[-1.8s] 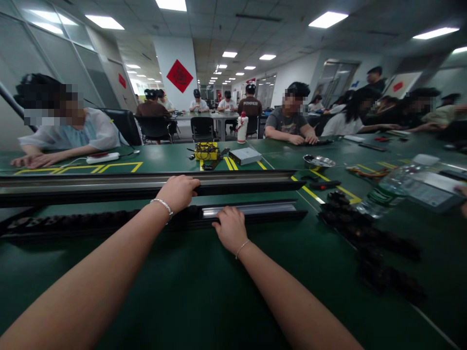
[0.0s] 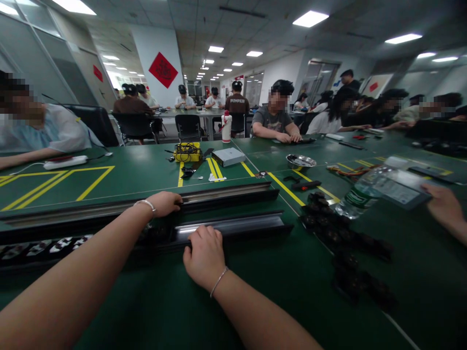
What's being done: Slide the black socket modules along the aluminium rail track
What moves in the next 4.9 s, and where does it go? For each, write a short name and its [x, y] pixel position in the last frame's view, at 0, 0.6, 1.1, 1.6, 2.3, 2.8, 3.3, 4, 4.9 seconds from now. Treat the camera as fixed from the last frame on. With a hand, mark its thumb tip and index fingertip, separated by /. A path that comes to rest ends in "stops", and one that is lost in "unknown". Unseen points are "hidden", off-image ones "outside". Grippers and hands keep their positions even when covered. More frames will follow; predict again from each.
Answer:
black socket module: hidden [167, 233] [167, 233] [167, 233] [168, 237] [171, 233] [174, 232] [174, 233] [178, 231]
left hand: [179, 208]/[181, 206] [162, 246]/[159, 227] [164, 251]/[164, 232] [160, 255]/[164, 241] [161, 253]/[167, 242] [162, 255]/[166, 241] [165, 270]/[167, 245] [165, 269]/[168, 244] [162, 267]/[169, 244]
right hand: [186, 249]/[190, 245] [192, 243]/[198, 241] [192, 244]/[197, 242] [192, 244]/[196, 242] [171, 250]/[170, 228] [166, 242]/[170, 230] [170, 239]/[172, 229] [169, 239]/[173, 228] [173, 237]/[177, 226]

